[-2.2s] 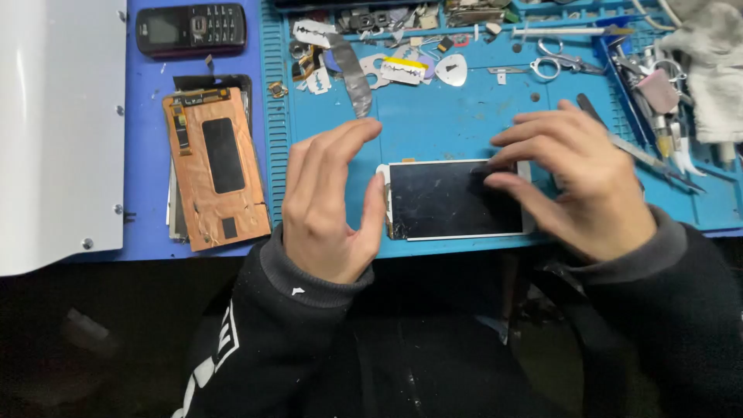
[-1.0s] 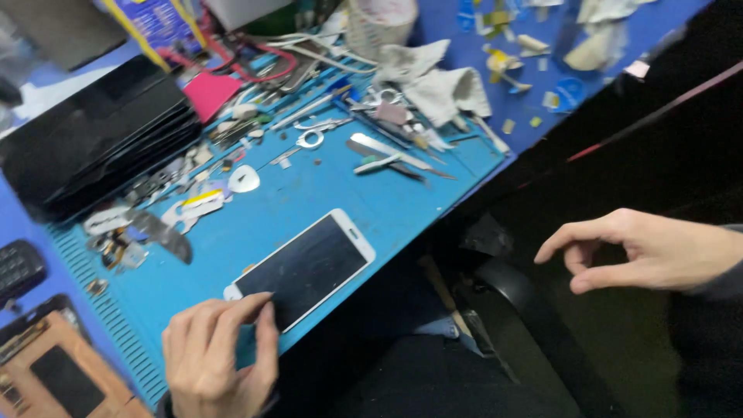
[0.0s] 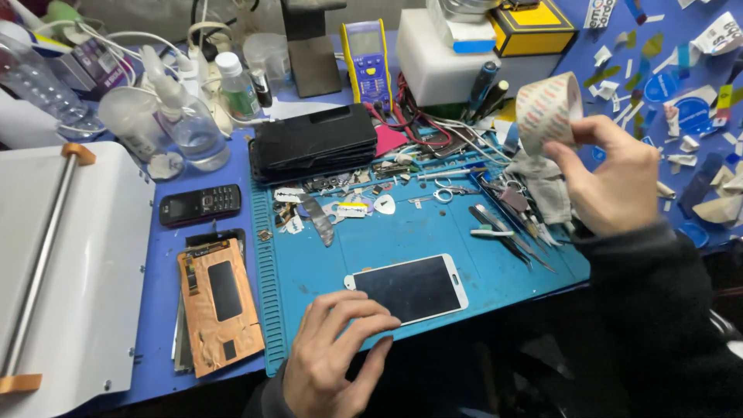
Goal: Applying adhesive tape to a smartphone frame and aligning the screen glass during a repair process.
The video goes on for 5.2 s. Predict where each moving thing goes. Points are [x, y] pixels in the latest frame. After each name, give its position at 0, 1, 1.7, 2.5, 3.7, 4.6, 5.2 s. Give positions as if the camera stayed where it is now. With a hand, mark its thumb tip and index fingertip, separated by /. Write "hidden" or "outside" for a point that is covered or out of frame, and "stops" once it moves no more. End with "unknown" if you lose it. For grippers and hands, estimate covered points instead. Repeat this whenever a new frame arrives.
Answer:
roll of clear adhesive tape: [549, 113] [417, 283] [418, 281] [416, 291] [421, 275] [400, 255] [408, 236]
left hand: [386, 348]/[395, 328] [426, 313]/[407, 229] [440, 319]/[404, 238] [440, 342]/[405, 243] [405, 325]/[389, 226] [413, 305]/[373, 223] [403, 294]/[418, 269]
right hand: [553, 150]/[561, 132] [464, 326]/[457, 303] [457, 328]/[449, 303] [452, 351]/[443, 315] [460, 318]/[450, 303] [446, 303]/[432, 269] [447, 271]/[443, 250]

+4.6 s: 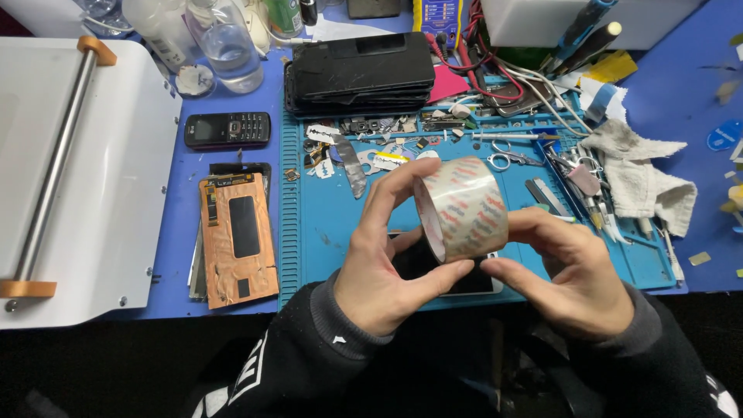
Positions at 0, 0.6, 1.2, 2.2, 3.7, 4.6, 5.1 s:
roll of clear adhesive tape: [461, 210] [475, 189] [472, 202] [482, 232] [479, 244] [471, 241] [472, 235]
left hand: [465, 269]/[434, 169] [456, 254]/[481, 228] [458, 259]/[479, 210] [480, 252]/[488, 223] [488, 283]/[497, 255] [483, 279]/[463, 266] [485, 278]/[482, 249]
right hand: [494, 273]/[486, 233] [502, 239]/[502, 214] [506, 249]/[493, 231] [518, 260]/[492, 207] [503, 272]/[480, 226] [494, 271]/[467, 232] [502, 258]/[480, 217]

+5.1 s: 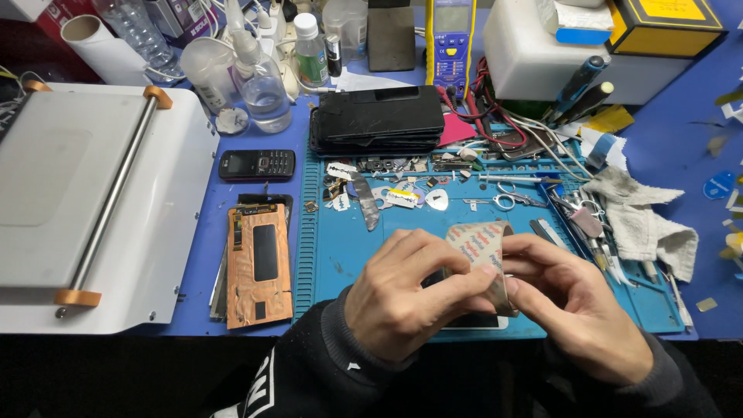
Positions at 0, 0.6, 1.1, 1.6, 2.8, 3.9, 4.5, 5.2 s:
roll of clear adhesive tape: [479, 266] [486, 263] [486, 278] [485, 280] [562, 346] [581, 315] [589, 319] [590, 323]
left hand: [490, 304]/[487, 277] [469, 287]/[471, 277] [432, 261]/[429, 255] [389, 272]/[385, 267] [377, 309]/[377, 309] [376, 304]/[352, 263] stops
right hand: [509, 290]/[489, 250] [501, 329]/[482, 248] [492, 348]/[510, 242] [467, 304]/[460, 257] [572, 390]/[524, 328] [579, 348]/[530, 311] [591, 354]/[539, 323] [591, 336]/[542, 328]

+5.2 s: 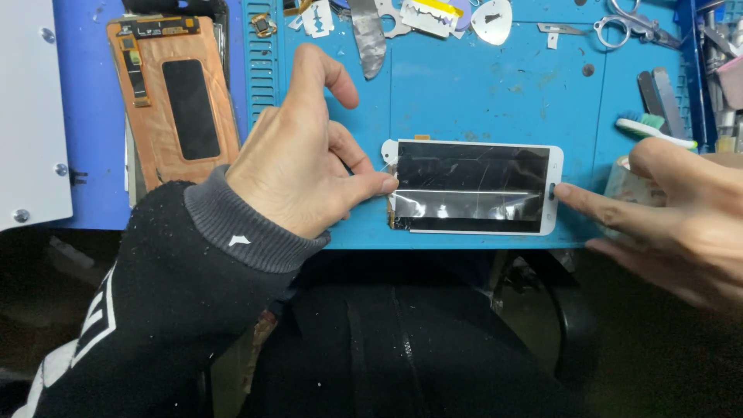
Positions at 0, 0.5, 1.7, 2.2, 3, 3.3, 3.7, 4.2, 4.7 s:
roll of clear adhesive tape: [642, 200] [636, 193] [630, 183] [625, 185] [613, 189] [625, 185] [635, 181] [646, 186] [647, 176]
left hand: [376, 179]/[339, 101] [374, 176]/[340, 96] [370, 169]/[337, 90] [371, 172]/[339, 91] [365, 170]/[351, 72] [370, 174]/[339, 37] [515, 333]/[512, 190] [483, 304]/[485, 184] [418, 277]/[423, 183]
right hand: [633, 213]/[574, 196] [630, 217]/[577, 205] [648, 186]/[589, 204] [606, 212]/[552, 182] [627, 193]/[534, 173] [608, 207]/[547, 166] [606, 215]/[559, 165] [611, 215]/[568, 166] [621, 201]/[571, 160]

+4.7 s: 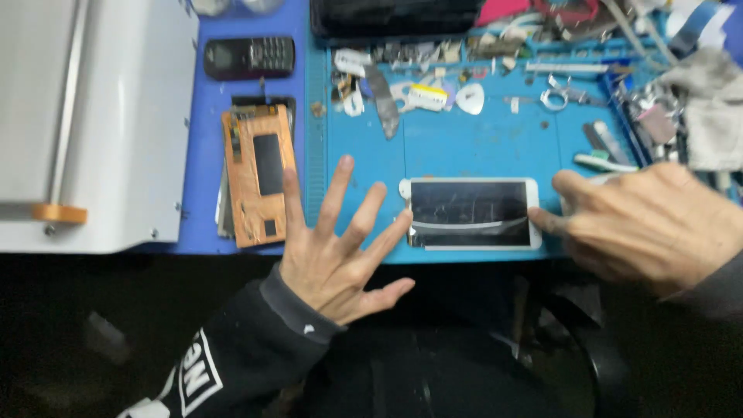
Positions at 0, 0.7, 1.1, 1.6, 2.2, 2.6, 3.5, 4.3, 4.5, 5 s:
roll of clear adhesive tape: [597, 200] [595, 188] [598, 189] [596, 190] [600, 190] [625, 200] [595, 223] [602, 231] [599, 230] [611, 224]
left hand: [415, 280]/[411, 209] [444, 282]/[440, 205] [530, 292]/[538, 203] [536, 296]/[544, 206] [447, 293]/[445, 215] [458, 311]/[452, 209] [569, 339]/[524, 228] [571, 352]/[542, 220] [573, 349]/[534, 218] [579, 318]/[530, 214]
right hand: [583, 222]/[537, 195] [557, 218]/[546, 190] [556, 218]/[546, 194] [562, 227]/[546, 198] [572, 227]/[542, 198] [596, 235]/[553, 199] [593, 260]/[575, 208] [590, 263]/[565, 184] [584, 265]/[560, 176] [631, 273]/[593, 167]

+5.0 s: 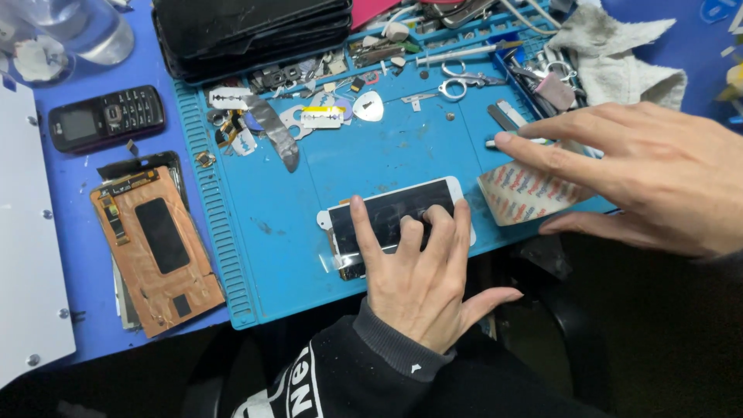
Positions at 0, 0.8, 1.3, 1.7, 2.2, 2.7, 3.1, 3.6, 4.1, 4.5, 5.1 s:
roll of clear adhesive tape: [534, 189] [531, 189] [532, 182] [532, 184] [516, 193] hidden hidden hidden hidden hidden hidden
left hand: [524, 290]/[457, 200] [440, 278]/[397, 207] [385, 285]/[336, 219] [376, 287]/[320, 219] [305, 237]/[297, 239] [319, 237]/[312, 249] [328, 241]/[322, 249] [321, 241]/[319, 244] [319, 256]/[313, 222] [347, 277]/[318, 222] [445, 292]/[380, 216]
right hand: [563, 230]/[504, 139] [537, 221]/[496, 165] [536, 214]/[494, 161] [534, 216]/[493, 163] [521, 225]/[471, 175] [468, 234]/[423, 201] [469, 236]/[418, 202] stops

